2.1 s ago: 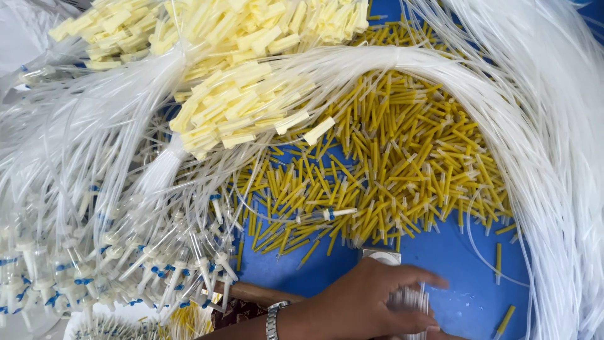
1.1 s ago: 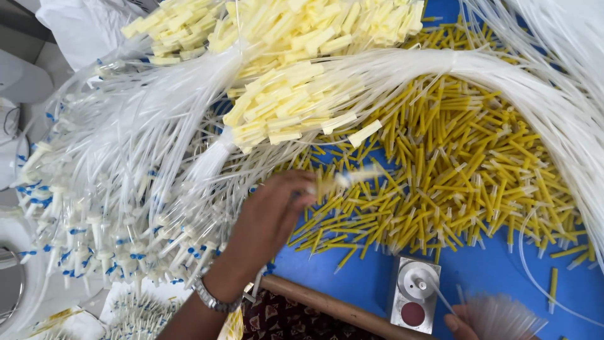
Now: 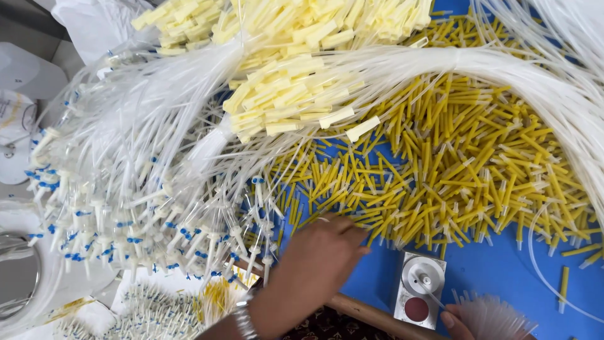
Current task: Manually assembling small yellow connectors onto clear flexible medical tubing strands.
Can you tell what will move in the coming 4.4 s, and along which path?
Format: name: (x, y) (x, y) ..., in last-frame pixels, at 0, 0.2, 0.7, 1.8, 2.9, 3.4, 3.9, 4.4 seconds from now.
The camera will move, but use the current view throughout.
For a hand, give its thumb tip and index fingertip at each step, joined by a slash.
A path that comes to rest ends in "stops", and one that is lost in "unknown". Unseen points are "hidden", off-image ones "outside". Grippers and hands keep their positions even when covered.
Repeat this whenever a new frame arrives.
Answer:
bundle of clear tubing: (491, 319) (491, 335) (496, 339) outside outside outside outside outside
yellow connector: hidden hidden hidden hidden hidden (375, 268) (406, 312) outside
left hand: (348, 250)/(349, 241) (361, 244)/(363, 226) (359, 251)/(360, 241) (413, 337)/(422, 333) (406, 336)/(412, 330) (365, 278)/(357, 274) (411, 324)/(415, 315) (418, 337)/(427, 336)
right hand: (450, 316)/(461, 313) (450, 326)/(456, 317) (446, 330)/(456, 328) outside outside outside outside outside

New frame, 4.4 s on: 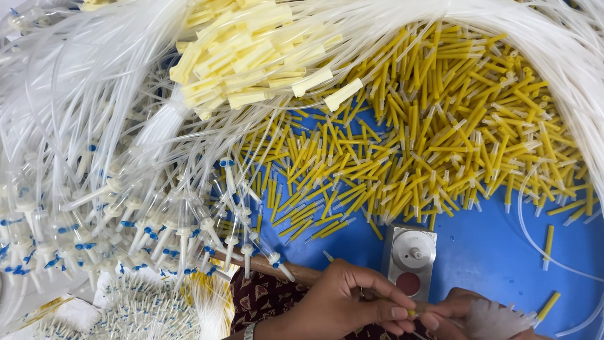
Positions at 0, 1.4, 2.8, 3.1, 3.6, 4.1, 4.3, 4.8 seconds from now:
bundle of clear tubing: (495, 321) (480, 310) (495, 324) (483, 319) (510, 307) (490, 316) (520, 327) (520, 336)
yellow connector: hidden (343, 223) (414, 298) hidden hidden hidden hidden hidden
yellow connector: hidden hidden (330, 229) (330, 229) (337, 225) (387, 279) (370, 290) (420, 320)
left hand: (401, 311)/(410, 307) (338, 240)/(330, 236) (403, 298)/(413, 292) (402, 305)/(410, 297) (331, 235)/(325, 233) (373, 280)/(386, 269) (380, 294)/(393, 282) (408, 318)/(420, 313)
right hand: (427, 322)/(419, 314) (437, 298)/(442, 291) (429, 304)/(424, 296) (435, 303)/(423, 294) (448, 304)/(454, 292) (445, 306)/(451, 302) (462, 317)/(467, 308) (442, 332)/(443, 324)

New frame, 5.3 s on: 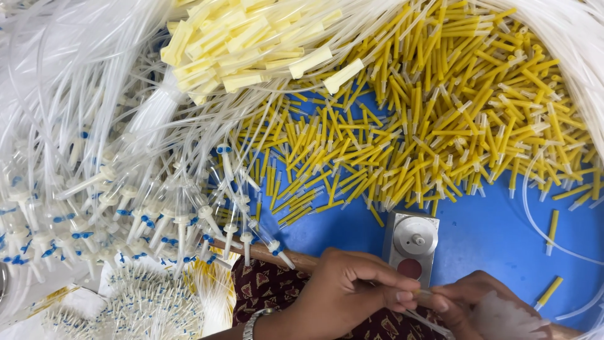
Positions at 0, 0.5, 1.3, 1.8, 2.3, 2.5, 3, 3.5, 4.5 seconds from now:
bundle of clear tubing: (500, 317) (506, 310) (515, 274) (514, 283) (477, 290) (459, 279) (484, 304) stops
yellow connector: hidden hidden hidden hidden (383, 225) (389, 242) (417, 290) (418, 299) hidden
left hand: (411, 298)/(417, 290) (365, 244)/(376, 234) (449, 315)/(456, 284) (382, 278)/(395, 259) (356, 231)/(364, 218) (368, 248)/(381, 231) (403, 286)/(411, 278) (408, 296)/(420, 294) (327, 262)/(326, 253)
right hand: (423, 301)/(413, 304) (460, 297)/(451, 284) (477, 314)/(496, 230) (460, 294)/(458, 289) (431, 295)/(435, 284) (430, 290)/(436, 280) (426, 296)/(435, 287) (426, 305)/(429, 302) (434, 290)/(441, 279)

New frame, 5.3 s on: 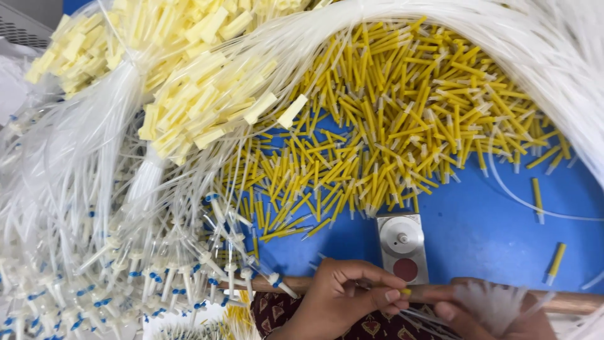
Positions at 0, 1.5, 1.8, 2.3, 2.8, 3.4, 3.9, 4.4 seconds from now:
bundle of clear tubing: (493, 304) (487, 275) (488, 285) (449, 294) (500, 322) (499, 303) (492, 284) (450, 289)
yellow connector: hidden (322, 226) (321, 227) (397, 295) (412, 310) hidden hidden hidden
yellow connector: hidden hidden hidden (291, 239) (291, 239) (291, 239) (293, 234) (346, 261)
left hand: (393, 294)/(398, 284) (322, 239)/(316, 233) (318, 238)/(311, 230) (381, 298)/(387, 277) (400, 304)/(407, 299) (405, 305)/(410, 296) (291, 249)/(292, 240) (336, 266)/(336, 250)
right hand: (444, 304)/(444, 289) (438, 289)/(441, 276) (439, 295)/(449, 283) (439, 303)/(435, 275) (433, 322)/(438, 312) (426, 308)/(426, 301) (445, 293)/(449, 283) (434, 289)/(440, 278)

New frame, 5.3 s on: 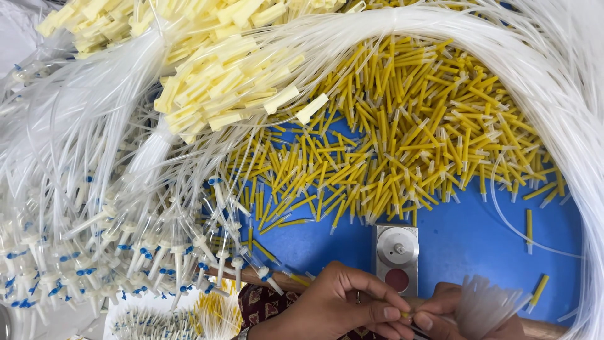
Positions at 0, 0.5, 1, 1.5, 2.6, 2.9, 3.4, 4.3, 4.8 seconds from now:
bundle of clear tubing: (489, 306) (474, 310) (458, 289) (479, 302) (477, 318) (486, 315) (495, 306) (558, 316) (512, 325)
yellow connector: (295, 223) (295, 223) (302, 223) (361, 262) hidden hidden hidden hidden hidden
left hand: (395, 310)/(406, 310) (396, 299)/(404, 293) (291, 231)/(293, 227) (353, 265)/(355, 253) (403, 302)/(409, 298) (406, 301)/(414, 297) (410, 308)/(419, 301) (389, 313)/(385, 298) (411, 328)/(419, 318)
right hand: (422, 324)/(413, 322) (412, 307)/(400, 309) (417, 296)/(421, 282) (428, 307)/(425, 300) (416, 314)/(410, 307) (423, 310)/(418, 310) (434, 299)/(429, 294) (539, 308)/(503, 303) (436, 325)/(432, 313)

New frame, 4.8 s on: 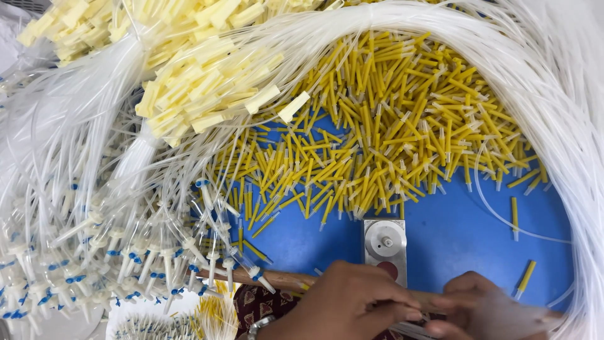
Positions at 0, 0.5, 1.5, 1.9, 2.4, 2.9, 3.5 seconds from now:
bundle of clear tubing: (510, 319) (484, 284) (487, 310) (479, 314) (482, 300) (470, 294) (474, 300)
yellow connector: hidden hidden (289, 243) (289, 243) (300, 240) (358, 260) (334, 232)
left hand: (408, 324)/(416, 314) (332, 220)/(324, 216) (394, 303)/(404, 298) (395, 296)/(402, 289) (311, 268)/(312, 257) (345, 263)/(344, 252) (325, 259)/(338, 241)
right hand: (435, 322)/(432, 310) (424, 287)/(430, 281) (417, 313)/(414, 308) (412, 307)/(402, 300) (436, 297)/(435, 280) (428, 293)/(440, 275) (415, 301)/(423, 294)

